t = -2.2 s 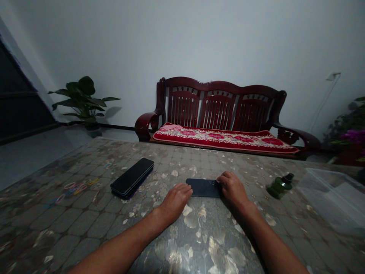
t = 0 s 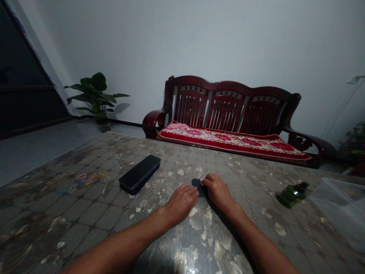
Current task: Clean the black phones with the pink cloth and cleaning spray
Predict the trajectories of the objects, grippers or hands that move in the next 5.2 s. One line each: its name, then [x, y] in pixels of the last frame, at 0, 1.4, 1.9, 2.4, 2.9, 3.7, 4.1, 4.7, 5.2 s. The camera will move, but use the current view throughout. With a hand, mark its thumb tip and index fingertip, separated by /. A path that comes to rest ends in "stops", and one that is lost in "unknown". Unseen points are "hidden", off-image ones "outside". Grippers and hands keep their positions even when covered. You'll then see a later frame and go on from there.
small pink cloth: [202, 183] [198, 183] [197, 183] [196, 183] [196, 182] [200, 185] [203, 184] [207, 188] [212, 188]
left hand: [196, 197]/[198, 199] [197, 200]/[197, 200] [197, 201]/[196, 202] [196, 202]/[194, 203] [197, 202]/[193, 204] [194, 193]/[192, 198] [195, 190]/[199, 185] stops
right hand: [205, 184]/[200, 185] [202, 186]/[195, 186] [202, 186]/[194, 186] [200, 187]/[193, 187] [201, 187]/[194, 186] [205, 188]/[198, 188] [209, 189]/[200, 188] [211, 192]/[205, 192] [218, 193]/[209, 191]

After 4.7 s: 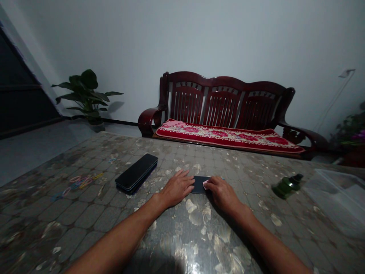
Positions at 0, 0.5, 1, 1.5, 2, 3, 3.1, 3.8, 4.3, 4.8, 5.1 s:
small pink cloth: [205, 184] [210, 184] [214, 184] [219, 184] [218, 185] [222, 182] [221, 181] [221, 187] [216, 190] [215, 190] [213, 190]
right hand: [210, 188]/[204, 188] [216, 188]/[208, 187] [220, 188]/[211, 186] [225, 188]/[217, 186] [225, 189]/[217, 188] [229, 185]/[221, 184] [228, 184]/[220, 183] [227, 189]/[220, 190] [224, 192]/[215, 193] [223, 193]/[215, 193] [221, 194]/[213, 194]

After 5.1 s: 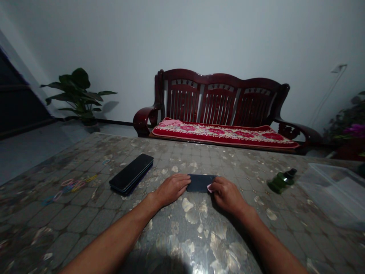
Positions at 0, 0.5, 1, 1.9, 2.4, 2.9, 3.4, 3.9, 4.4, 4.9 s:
small pink cloth: [209, 188] [206, 189] [197, 189] [204, 189] [209, 190] [220, 188] [223, 182] [219, 177] [217, 177] [217, 179]
right hand: [217, 191]/[209, 191] [214, 193]/[206, 194] [205, 194]/[198, 195] [211, 192]/[204, 194] [217, 193]/[209, 194] [226, 187]/[220, 190] [229, 182]/[223, 185] [226, 179]/[218, 178] [223, 179]/[216, 180] [223, 182]/[217, 183]

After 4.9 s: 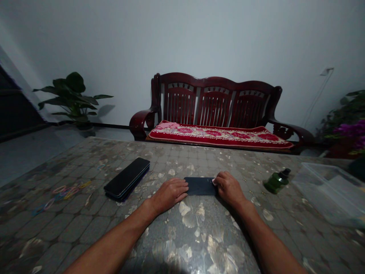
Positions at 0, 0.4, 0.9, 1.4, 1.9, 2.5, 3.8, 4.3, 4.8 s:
small pink cloth: [214, 181] [214, 179] [210, 179] [204, 180] [196, 179] [186, 179] [204, 185] [209, 182] [206, 183]
left hand: [188, 194]/[189, 192] [187, 193]/[188, 193] [186, 194]/[188, 193] [186, 194]/[187, 195] [185, 195]/[187, 195] [182, 187]/[184, 190] [176, 188]/[188, 184] stops
right hand: [220, 183]/[214, 185] [219, 180]/[213, 181] [216, 180]/[209, 181] [210, 183]/[202, 183] [201, 181]/[195, 182] [191, 181]/[185, 183] [210, 189]/[202, 188] stops

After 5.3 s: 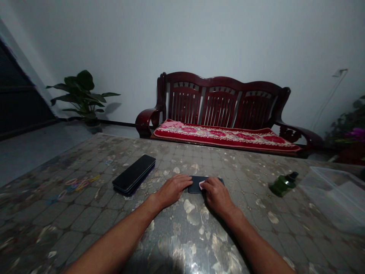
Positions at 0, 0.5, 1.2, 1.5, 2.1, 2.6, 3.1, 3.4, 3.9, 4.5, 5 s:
black phone: [204, 183] [205, 184] [204, 185] [206, 185] [209, 184] [210, 182] [210, 178] [209, 178] [206, 177] [205, 177] [212, 176]
small pink cloth: [202, 184] [200, 187] [214, 183] [217, 181] [220, 181] [224, 177] [225, 172] [219, 172] [212, 173] [213, 173] [229, 171]
left hand: [182, 186]/[193, 184] [183, 186]/[194, 184] [193, 195]/[198, 183] [194, 194]/[199, 184] [195, 194]/[201, 185] [194, 188]/[202, 183] [198, 180]/[199, 179] [198, 179]/[199, 179] [199, 179]/[197, 180] [199, 180]/[198, 179] [201, 181]/[200, 182]
right hand: [207, 188]/[199, 188] [206, 191]/[198, 192] [221, 186]/[212, 185] [225, 185]/[216, 183] [225, 183]/[218, 180] [225, 178]/[219, 177] [231, 177]/[221, 171] [223, 178]/[215, 173] [214, 179]/[206, 174] [210, 180]/[204, 176] [228, 172]/[224, 166]

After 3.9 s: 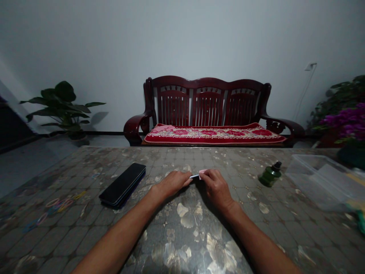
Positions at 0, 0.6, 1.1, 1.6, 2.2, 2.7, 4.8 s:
black phone: [198, 177] [197, 178] [203, 176] [205, 178] [196, 173] [194, 176] [186, 168]
small pink cloth: [202, 174] [203, 173] [219, 169] [218, 176] [210, 174] [206, 172] [199, 174]
left hand: [191, 181]/[189, 182] [191, 182]/[190, 181] [193, 183]/[193, 184] [196, 187]/[204, 181] [195, 186]/[195, 168] [198, 191]/[203, 177] [181, 161]/[184, 158]
right hand: [205, 179]/[197, 175] [201, 180]/[195, 177] [219, 170]/[214, 165] [218, 171]/[217, 167] [211, 172]/[207, 169] [215, 177]/[204, 173] [208, 177]/[196, 172]

